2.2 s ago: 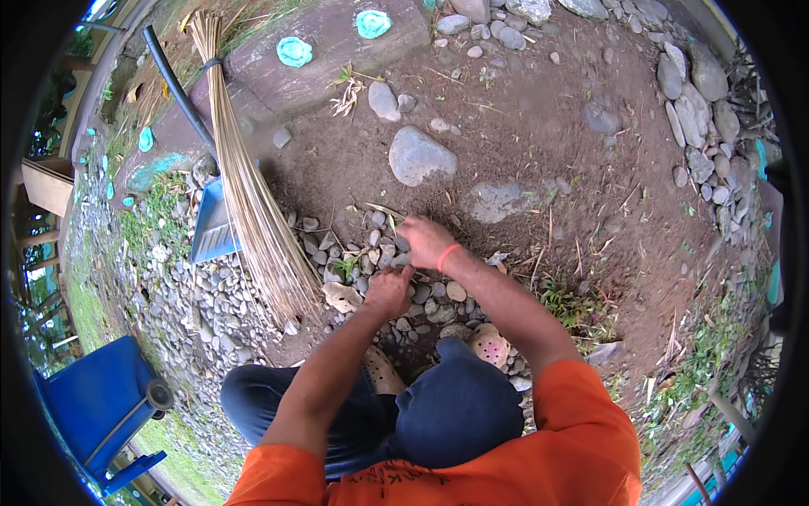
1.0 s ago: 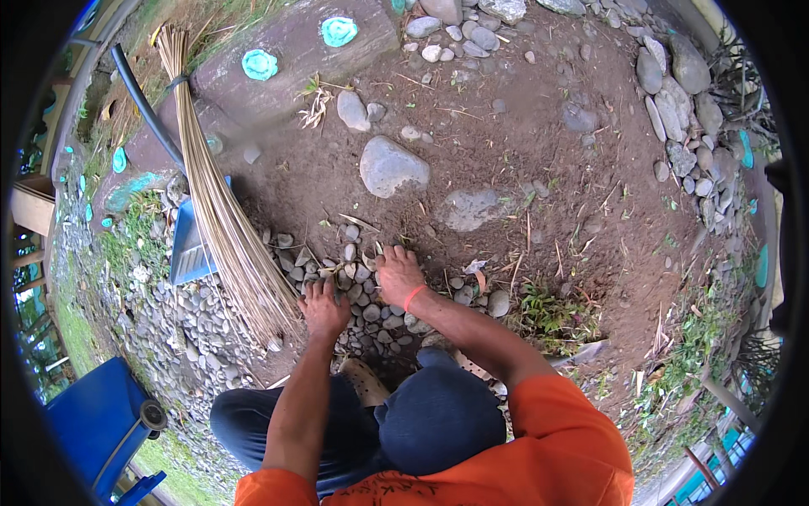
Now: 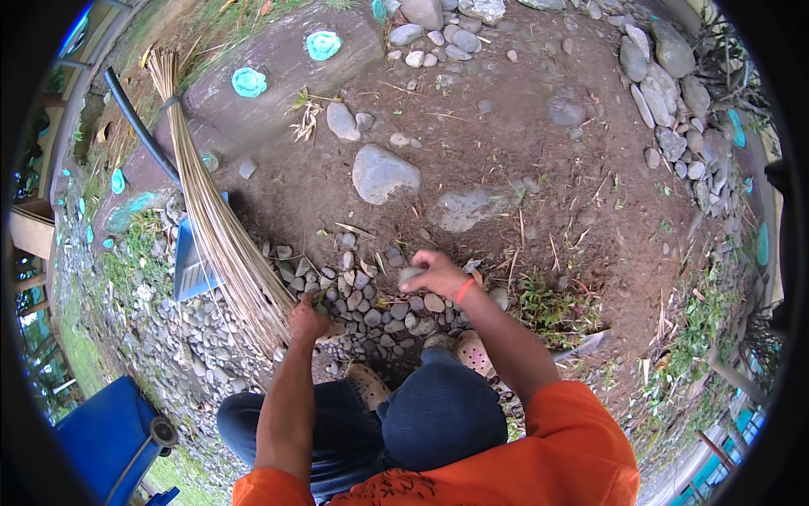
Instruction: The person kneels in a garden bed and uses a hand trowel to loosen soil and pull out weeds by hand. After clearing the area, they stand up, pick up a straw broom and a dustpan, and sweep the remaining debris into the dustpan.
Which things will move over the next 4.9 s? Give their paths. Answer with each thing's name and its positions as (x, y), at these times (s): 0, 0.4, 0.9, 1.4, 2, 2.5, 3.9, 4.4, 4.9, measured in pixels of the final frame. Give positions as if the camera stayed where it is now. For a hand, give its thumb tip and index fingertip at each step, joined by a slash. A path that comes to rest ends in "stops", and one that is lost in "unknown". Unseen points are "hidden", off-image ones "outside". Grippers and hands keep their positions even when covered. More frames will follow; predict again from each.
left hand: (325, 317)/(311, 296) (345, 305)/(330, 295) (347, 291)/(354, 297) (338, 292)/(322, 280) (345, 298)/(331, 277) (331, 293)/(329, 278) (356, 315)/(349, 279) (356, 308)/(351, 282) (353, 313)/(352, 295)
right hand: (405, 282)/(414, 266) (486, 152)/(493, 128) (396, 287)/(393, 270) (367, 271)/(355, 240) (364, 292)/(359, 269) (401, 297)/(398, 287) (371, 312)/(358, 276) (372, 322)/(357, 292) (372, 325)/(362, 304)

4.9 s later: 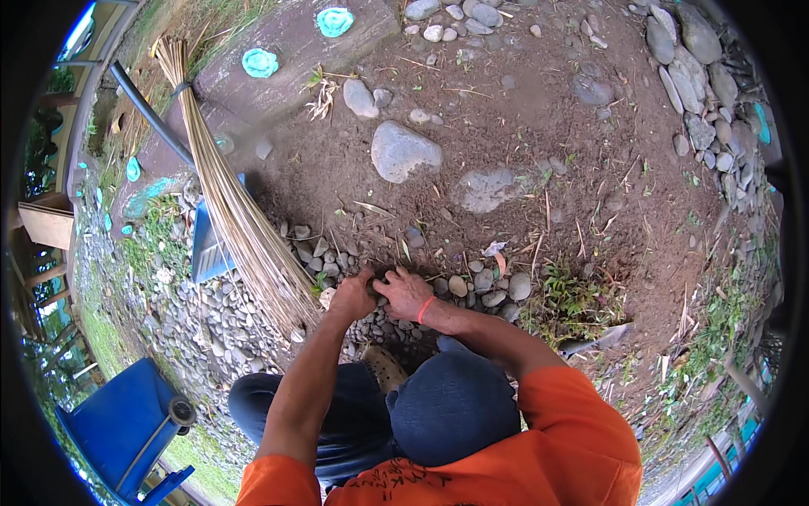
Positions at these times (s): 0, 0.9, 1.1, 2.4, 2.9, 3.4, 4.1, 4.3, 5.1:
straw broom: (220, 192) (220, 192) (220, 192) (220, 192) (220, 192) (220, 192) (220, 192) (211, 180) (289, 262)
handful of gray pebbles: hidden hidden (429, 295) (424, 317) (431, 319) (579, 108) hidden hidden hidden
left hand: (372, 294)/(372, 276) (406, 238)/(400, 211) (419, 290)/(413, 268) (421, 329)/(419, 304) (429, 322)/(430, 307) (544, 133)/(530, 102) (237, 214)/(201, 205) (235, 191)/(194, 195) (241, 359)/(236, 347)
right hand: (391, 307)/(382, 285) (472, 222)/(477, 198) (448, 302)/(442, 281) (440, 326)/(432, 311) (443, 329)/(434, 309) (599, 140)/(601, 127) (480, 252)/(485, 237) (487, 235)/(492, 219) (519, 334)/(435, 239)

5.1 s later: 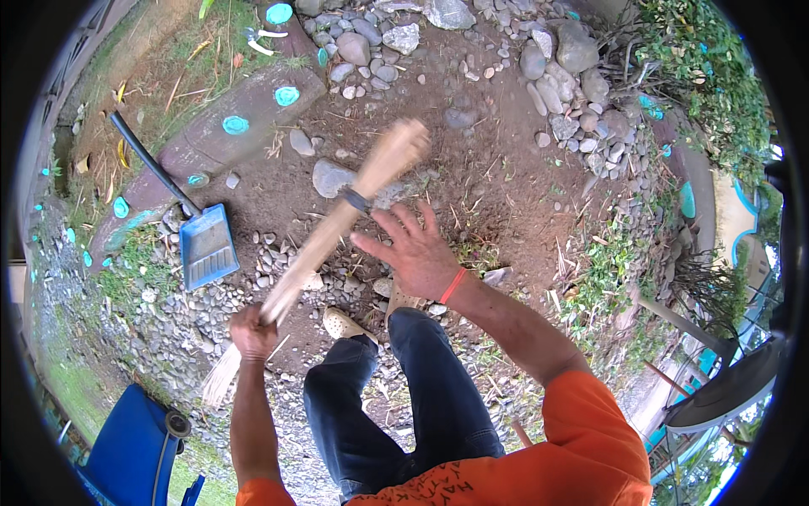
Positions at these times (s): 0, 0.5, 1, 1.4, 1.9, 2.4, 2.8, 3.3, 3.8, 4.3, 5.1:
straw broom: (319, 247) (380, 255) (442, 315) (455, 280) (485, 190) (518, 155) (541, 214) (550, 202) (566, 147) (573, 91) (557, 189)
left hand: (263, 319)/(261, 311) (304, 279)/(299, 220) (233, 348)/(226, 301) (204, 317)/(200, 273) (235, 252)/(239, 208) (295, 134)/(306, 102) (266, 44)/(271, 33) outside outside outside outside
right hand: (397, 261)/(363, 233) (420, 322)/(415, 299) (409, 327)/(414, 316) (432, 277)/(425, 277) (465, 189)/(455, 188) (495, 162)/(484, 164) (520, 211)/(508, 211) (539, 193)/(526, 192) (540, 138)/(529, 139) (546, 97)/(538, 93) (521, 174)/(506, 173)

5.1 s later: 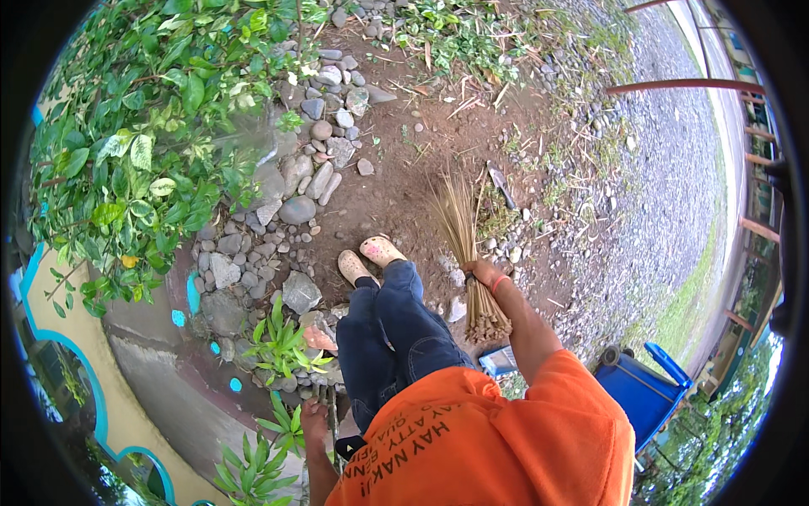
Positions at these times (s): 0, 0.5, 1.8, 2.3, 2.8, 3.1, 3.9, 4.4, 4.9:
straw broom: (469, 253) (462, 261) (487, 205) (501, 190) (457, 176) (502, 174) (471, 134) (454, 130) (455, 127)
left hand: (323, 407)/(317, 398) (265, 380)/(260, 369) (314, 340)/(305, 327) (301, 300)/(293, 282) (284, 207)/(282, 193) (303, 210)/(302, 197) (385, 137)/(386, 125) (398, 149)/(398, 148) (387, 136)/(385, 136)
right hand: (461, 269)/(459, 271) (450, 273)/(459, 262) (476, 227)/(486, 217) (488, 205)/(497, 196) (455, 191)/(456, 189) (491, 198)/(505, 189) (485, 210)/(498, 189) (478, 208)/(488, 185) (475, 202)/(485, 181)

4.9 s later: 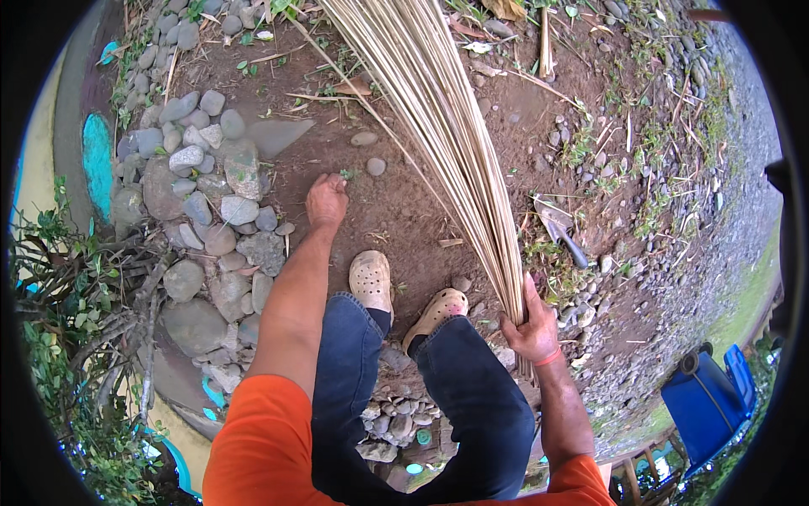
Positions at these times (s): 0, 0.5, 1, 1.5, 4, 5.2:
straw broom: (453, 145) (418, 137) (443, 158) (564, 273) (745, 312) (774, 271)
metal hand trowel: (561, 233) (561, 233) (561, 233) (561, 233) (718, 273) hidden
small green weed: (346, 175) (319, 212) hidden hidden hidden hidden
left hand: (341, 182)/(337, 182) (330, 215)/(327, 225) (328, 215)/(327, 216) (497, 313)/(491, 303) (705, 270)/(691, 276) (718, 341)/(706, 332)
right hand: (509, 315)/(530, 271) (506, 311)/(522, 264) (512, 326)/(532, 280) (547, 426)/(583, 380) (709, 398)/(720, 368) (762, 326)/(769, 294)

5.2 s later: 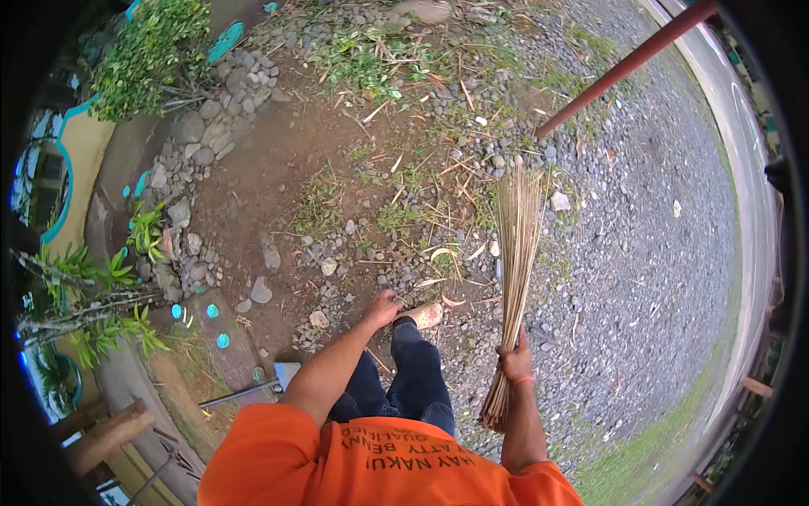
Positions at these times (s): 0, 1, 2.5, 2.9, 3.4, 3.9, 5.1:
straw broom: (516, 281) (310, 315) (291, 328) (314, 289) (351, 181) (355, 206) (268, 288)
blue dustpan with long black handle: (286, 376) (286, 376) (282, 378) (260, 350) (266, 258) (258, 214) (264, 212)
left hand: (407, 306)/(398, 294) (289, 437)/(286, 434) (231, 396)/(226, 396) (207, 373)/(204, 377) (219, 273)/(218, 275) (227, 207)/(224, 207) (231, 213)/(228, 211)
right hand: (499, 347)/(521, 322) (365, 354)/(351, 318) (328, 369)/(319, 337) (353, 340)/(351, 308) (364, 209)/(368, 176) (352, 232)/(371, 207) (255, 315)/(275, 296)

